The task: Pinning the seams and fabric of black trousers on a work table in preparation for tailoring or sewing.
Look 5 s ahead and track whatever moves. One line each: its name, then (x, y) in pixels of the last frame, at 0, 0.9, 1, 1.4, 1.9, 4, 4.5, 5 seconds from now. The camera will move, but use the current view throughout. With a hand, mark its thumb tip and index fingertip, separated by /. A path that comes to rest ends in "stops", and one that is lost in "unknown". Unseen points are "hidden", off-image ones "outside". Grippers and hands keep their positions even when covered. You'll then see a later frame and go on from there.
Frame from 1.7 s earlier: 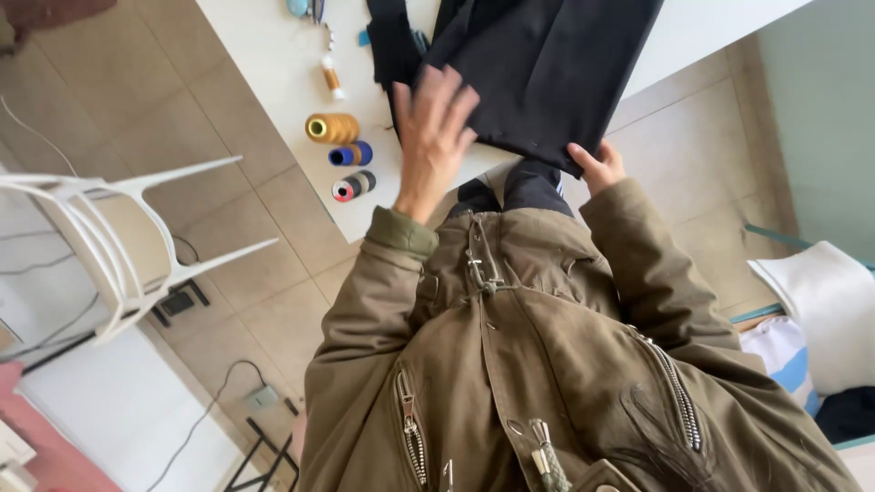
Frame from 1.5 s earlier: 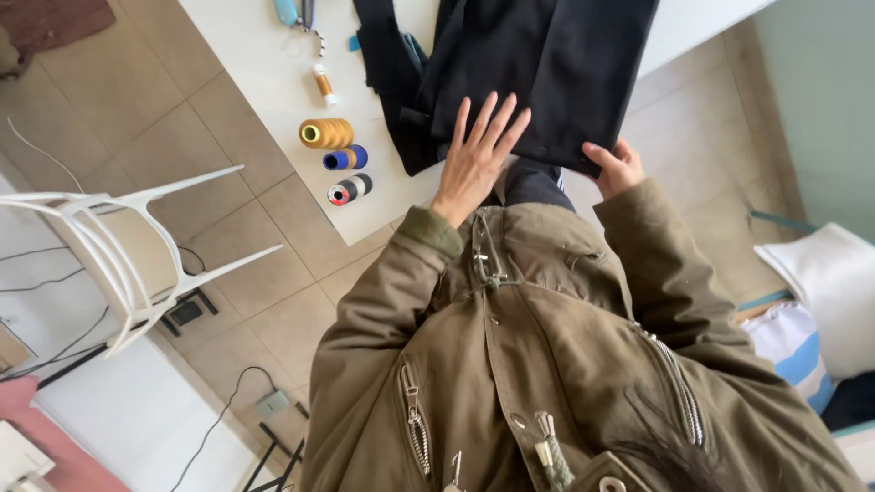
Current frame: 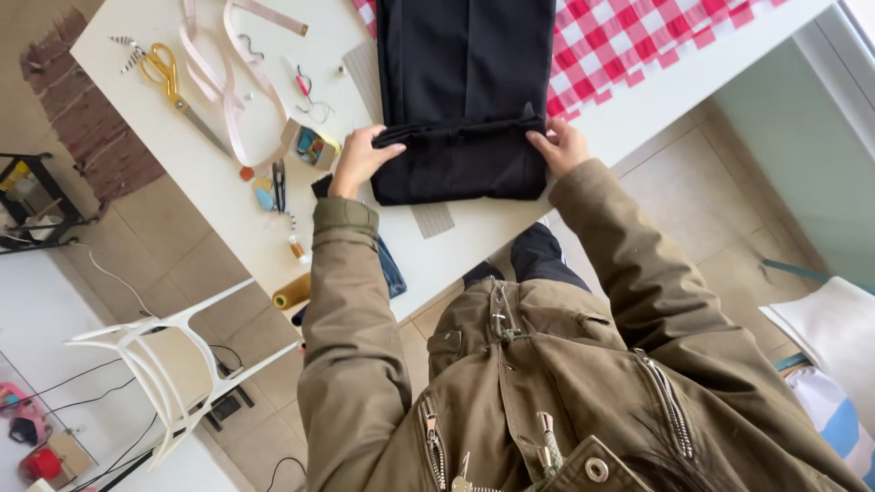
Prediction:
black trousers: (465, 89) (464, 100) (462, 122) (457, 175) (533, 208) hidden outside outside
pale pink measuring tape: (230, 75) (230, 75) (230, 75) (230, 75) (230, 75) (237, 91) (261, 96) (261, 96)
left hand: (403, 145)/(391, 137) (381, 202)/(379, 191) (380, 234)/(381, 221) (383, 290)/(393, 275) (482, 343)/(500, 346) (388, 89)/(384, 72) outside outside
right hand: (530, 135)/(533, 130) (553, 197)/(548, 190) (557, 232)/(552, 221) (539, 286)/(530, 277) (667, 296)/(650, 254) unknown

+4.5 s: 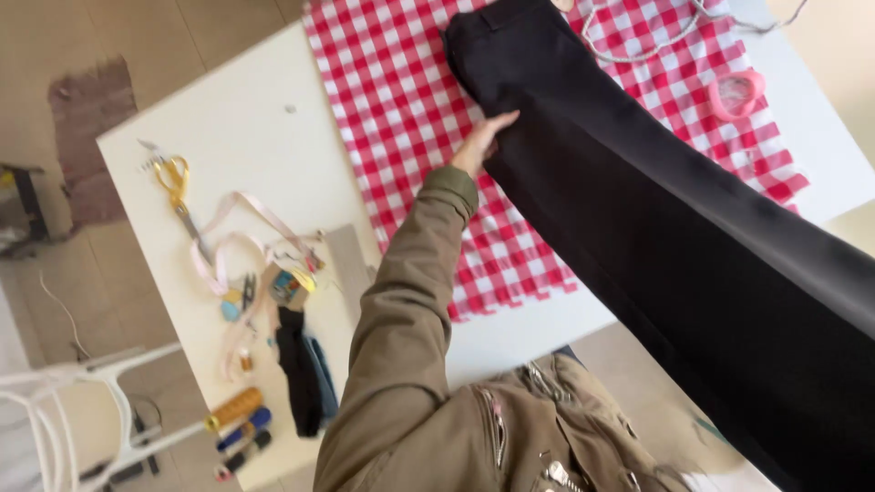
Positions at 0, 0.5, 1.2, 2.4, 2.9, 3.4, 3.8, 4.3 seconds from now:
black trousers: (656, 219) (591, 185) (424, 191) (554, 207) (554, 216) (572, 219) (588, 216) (588, 216)
left hand: (513, 104)/(521, 116) (303, 37)/(295, 20) (285, 204)/(260, 189) (662, 270)/(650, 254) (651, 282)/(641, 274) (664, 283)/(658, 273) (672, 283)/(672, 272) (673, 295)/(670, 278)

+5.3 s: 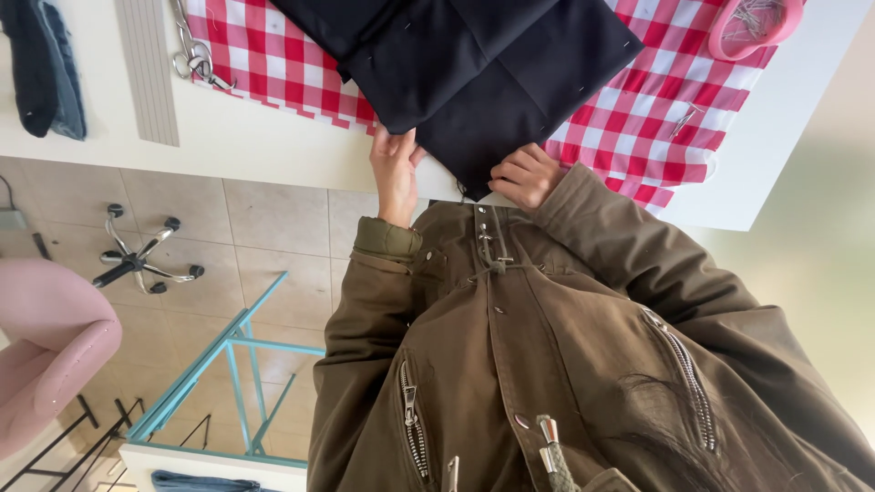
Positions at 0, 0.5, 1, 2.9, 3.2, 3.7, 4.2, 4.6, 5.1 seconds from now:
black trousers: (465, 68) (457, 64) (444, 52) (418, 5) outside (462, 58) (487, 67) (490, 77) (483, 71)
left hand: (413, 124)/(408, 117) (404, 131)/(378, 106) (498, 190)/(498, 173) (388, 35)/outside (404, 62)/(385, 36) (524, 205)/(521, 187) (490, 191)/(493, 180) (500, 193)/(500, 177) (490, 187)/(492, 179)
right hand: (501, 185)/(495, 182) (504, 193)/(490, 184) (624, 62)/(615, 61) outside outside (654, 62)/(649, 53) (655, 53)/(645, 38) (647, 55)/(640, 36) (643, 50)/(647, 32)

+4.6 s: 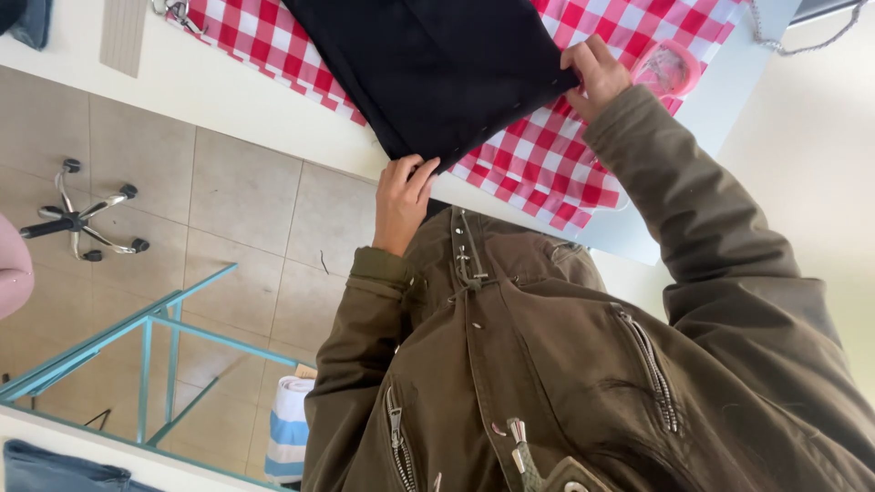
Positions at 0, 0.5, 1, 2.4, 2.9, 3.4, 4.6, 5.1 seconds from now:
black trousers: (435, 66) (431, 62) (430, 64) (427, 67) (434, 74) (437, 79) (432, 73) (420, 55)
left hand: (430, 174)/(430, 158) (423, 169)/(426, 161) (419, 179)/(423, 172) (421, 172)/(401, 168) (427, 178)/(411, 166) (426, 183)/(418, 169) (425, 178)/(425, 170) (431, 179)/(433, 171)
right hand: (576, 82)/(569, 60) (575, 79)/(576, 61) (582, 84)/(578, 67) (479, 112)/(485, 102) (452, 180)/(436, 174) (436, 178)/(436, 167) (503, 146)/(487, 135) (576, 77)/(567, 70)

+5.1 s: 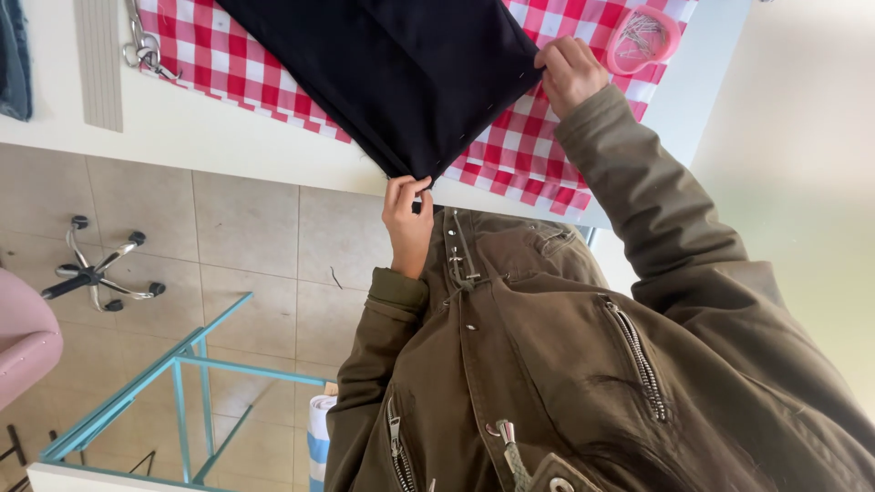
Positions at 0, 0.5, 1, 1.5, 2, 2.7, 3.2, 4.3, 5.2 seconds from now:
black trousers: (396, 71) (396, 69) (393, 63) (343, 39) outside stops
left hand: (425, 191)/(426, 183) (425, 191)/(428, 183) (424, 191)/(426, 183) (426, 213)/(417, 202) (272, 245)/(269, 239) outside outside outside outside
right hand: (555, 68)/(544, 62) (560, 76)/(549, 62) (559, 79)/(553, 66) (523, 116)/(508, 80) (289, 194)/(246, 160) outside outside outside outside

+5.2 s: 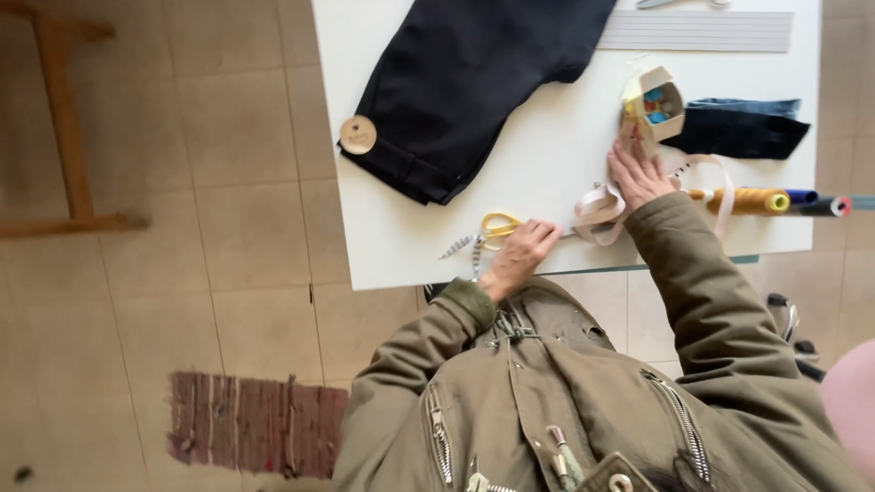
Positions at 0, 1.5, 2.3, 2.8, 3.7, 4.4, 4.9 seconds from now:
black trousers: (465, 75) (465, 105) outside outside (423, 7) (420, 47) (415, 53)
yellow-handled scissors: (526, 230) (519, 205) stops
pale pink measuring tape: (608, 208) (569, 159) stops
small cardboard box of sewing supplies: (655, 105) hidden (636, 79) stops
left hand: (538, 243)/(555, 224) (245, 83)/(262, 63) outside outside outside (341, 130)/(370, 148) (347, 134)/(368, 156)
right hand: (619, 191)/(608, 150) (392, 164)/(391, 161) (372, 177)/(369, 184) (367, 187)/(360, 190) (388, 263)/(393, 251) (364, 229)/(371, 238) (373, 232)/(381, 236)

